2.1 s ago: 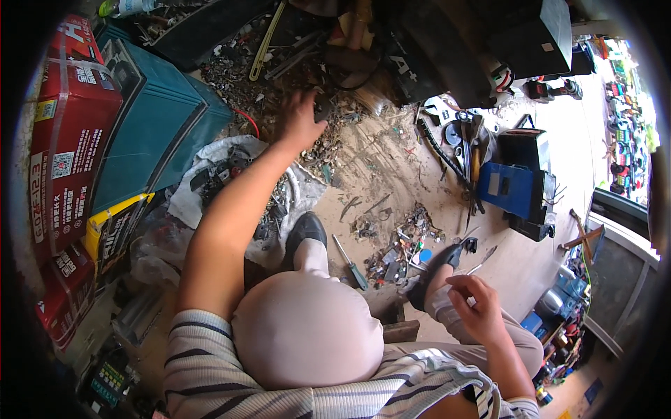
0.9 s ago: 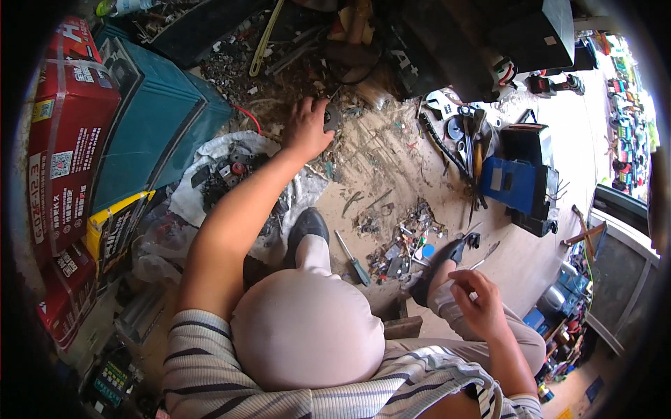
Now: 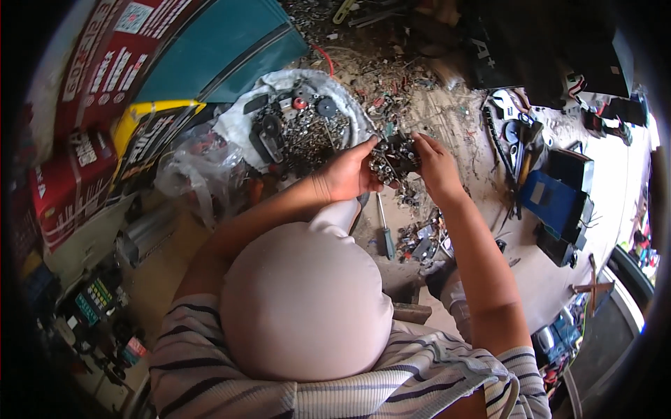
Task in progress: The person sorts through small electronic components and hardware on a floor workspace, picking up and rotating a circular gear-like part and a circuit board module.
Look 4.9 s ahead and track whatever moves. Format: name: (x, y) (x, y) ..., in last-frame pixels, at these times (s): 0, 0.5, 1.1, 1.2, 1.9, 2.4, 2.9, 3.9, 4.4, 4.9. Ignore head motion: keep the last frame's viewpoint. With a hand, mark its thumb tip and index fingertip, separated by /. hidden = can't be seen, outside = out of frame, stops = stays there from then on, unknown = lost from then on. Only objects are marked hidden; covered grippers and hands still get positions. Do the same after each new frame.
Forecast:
dark ring magnet: (394, 157) (328, 132) (300, 129) (287, 127) (297, 128) (305, 135) (306, 128) (314, 144) (328, 145) (327, 142)
left hand: (373, 133)/(393, 148) (306, 105)/(328, 119) (290, 105)/(302, 111) (278, 104)/(298, 108) (289, 110)/(302, 113) (298, 118)/(301, 115) (295, 125)/(297, 113) (305, 138)/(301, 131) (278, 121)/(275, 116) (315, 151)/(311, 130)
right hand: (416, 131)/(402, 137) (350, 125)/(341, 126) (309, 136)/(306, 122) (302, 139)/(296, 128) (291, 145)/(302, 136) (294, 151)/(310, 144) (294, 147)/(318, 112) (300, 151)/(315, 128) (312, 146)/(326, 125) (327, 144)/(335, 127)

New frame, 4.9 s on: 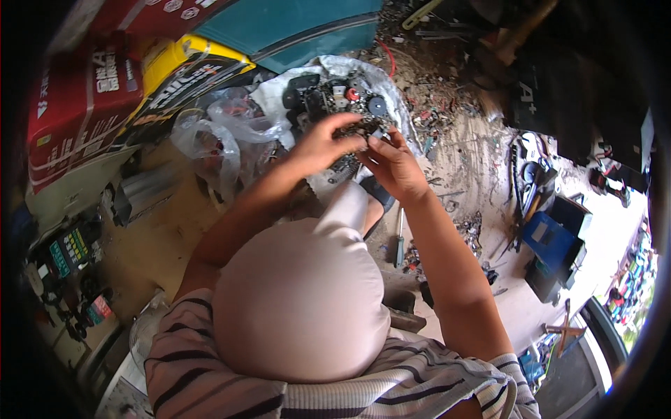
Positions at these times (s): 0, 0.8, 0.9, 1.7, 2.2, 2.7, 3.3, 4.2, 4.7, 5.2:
dark ring magnet: (374, 139) (370, 146) (370, 147) (370, 144) (369, 145) (366, 145) (362, 145) (362, 142) (363, 137) (351, 135)
left hand: (363, 144)/(361, 122) (371, 157)/(366, 138) (367, 156)/(363, 138) (359, 148)/(358, 133) (341, 126)/(341, 116) (365, 147)/(359, 124) (356, 140)/(352, 127) (354, 124)/(354, 116) (347, 132)/(350, 128) (342, 139)/(341, 131)
right hand: (375, 141)/(384, 127) (376, 142)/(384, 133) (375, 140)/(385, 133) (367, 137)/(388, 135) (366, 141)/(384, 133) (347, 159)/(369, 131) (354, 157)/(372, 131) (372, 142)/(366, 133) (349, 151)/(366, 121) (346, 153)/(360, 123)

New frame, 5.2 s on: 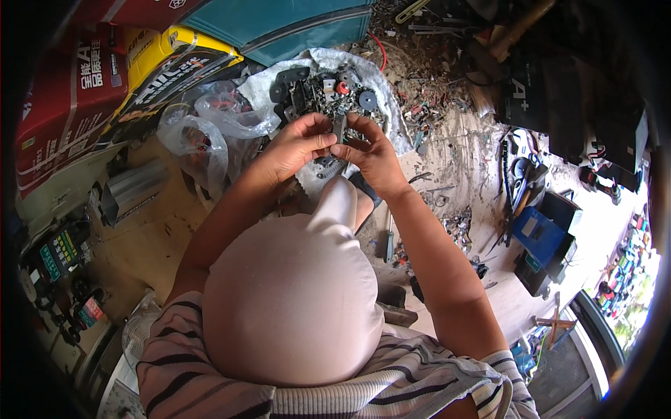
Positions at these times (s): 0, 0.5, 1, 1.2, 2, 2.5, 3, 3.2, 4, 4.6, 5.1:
dark ring magnet: (341, 130) (346, 131) (344, 134) (349, 132) (356, 133) (353, 131) (342, 136) (338, 139) (342, 129) (342, 135) (353, 122)
left hand: (331, 134)/(330, 126) (332, 135)/(332, 129) (330, 138)/(334, 134) (333, 137)/(334, 132) (323, 118)/(314, 111) (328, 118)/(328, 115) (340, 135)/(340, 124) (342, 138)/(344, 125) (335, 126)/(328, 120) (339, 126)/(342, 117) (343, 129)/(338, 120)
right hand: (336, 148)/(349, 118) (336, 149)/(354, 116) (336, 155)/(346, 119) (338, 150)/(354, 117) (342, 150)/(362, 119) (347, 150)/(361, 120) (344, 158)/(347, 120) (337, 163)/(338, 124) (346, 139)/(350, 131) (353, 138)/(352, 134) (361, 132)/(363, 133)

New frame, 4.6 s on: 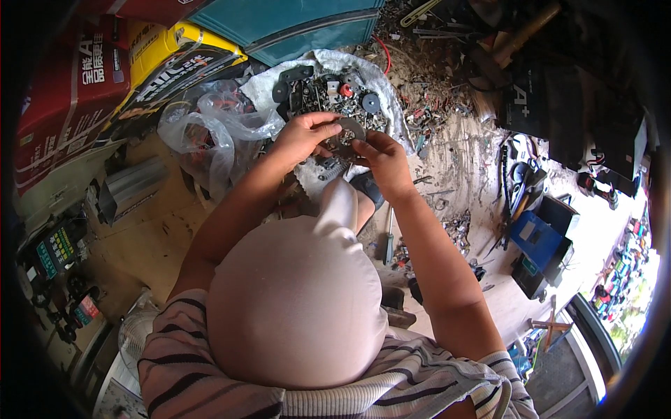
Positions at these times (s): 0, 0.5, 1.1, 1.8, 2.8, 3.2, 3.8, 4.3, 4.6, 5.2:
dark ring magnet: (345, 137) (356, 125) (367, 119) (354, 123) (403, 153) (451, 178) (453, 176) (450, 174) stops
left hand: (342, 129)/(345, 119) (346, 131)/(341, 122) (322, 122)/(317, 112) (336, 131)/(335, 124) (405, 152)/(398, 138) (417, 116)/(419, 109) (426, 110)/(426, 105) (425, 111)/(424, 113) (424, 119)/(423, 114) (427, 124)/(425, 120)
right hand: (356, 141)/(355, 137) (364, 135)/(366, 136) (374, 133)/(377, 135) (356, 141)/(362, 133) (397, 164)/(404, 162) (448, 184)/(454, 185) (449, 177)/(458, 180) stops

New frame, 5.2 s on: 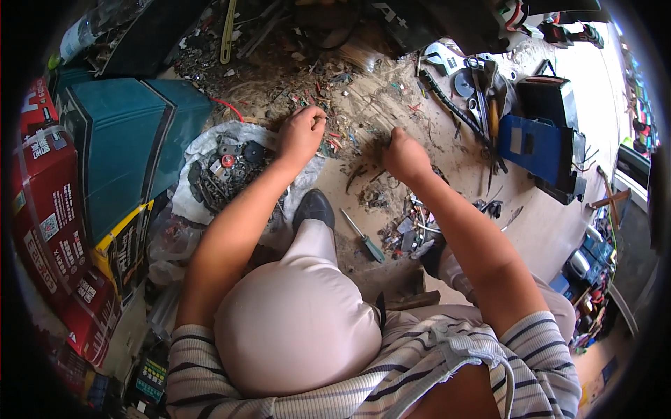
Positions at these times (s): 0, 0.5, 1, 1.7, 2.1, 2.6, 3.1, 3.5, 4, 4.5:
dark ring magnet: (385, 140) (388, 139) (382, 140) (386, 139) (383, 139) (384, 138) (388, 140) (399, 149) (406, 149) (405, 141)
left hand: (325, 118)/(322, 115) (332, 117)/(327, 119) (363, 123)/(360, 118) (364, 112)/(361, 113) (367, 124)/(368, 118) (367, 127)/(369, 120) (374, 134)/(377, 129) (375, 142)/(370, 138) (346, 140)/(349, 142) (290, 87)/(283, 77)
right hand: (392, 148)/(397, 139) (394, 145)/(396, 138) (391, 143)/(395, 136) (390, 143)/(398, 136) (389, 144)/(396, 137) (391, 145)/(398, 136) (390, 144)/(397, 136) (387, 146)/(390, 144) (393, 154)/(401, 146) (414, 141)/(417, 137)

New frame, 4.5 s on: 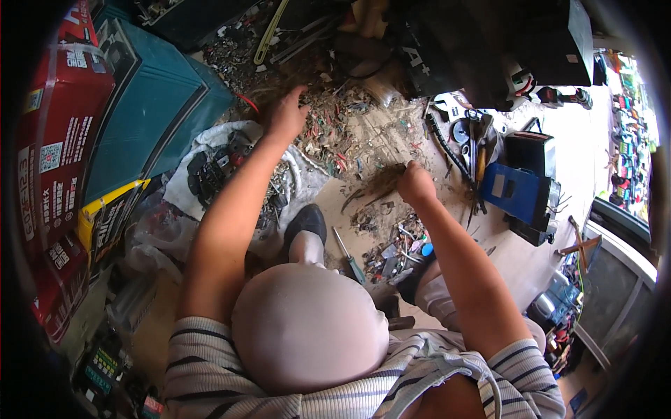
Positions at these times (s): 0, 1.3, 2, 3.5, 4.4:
left hand: (308, 104)/(304, 92) (309, 106)/(305, 105) (316, 109)/(309, 104) (240, 179)/(235, 174) (318, 166)/(315, 163)

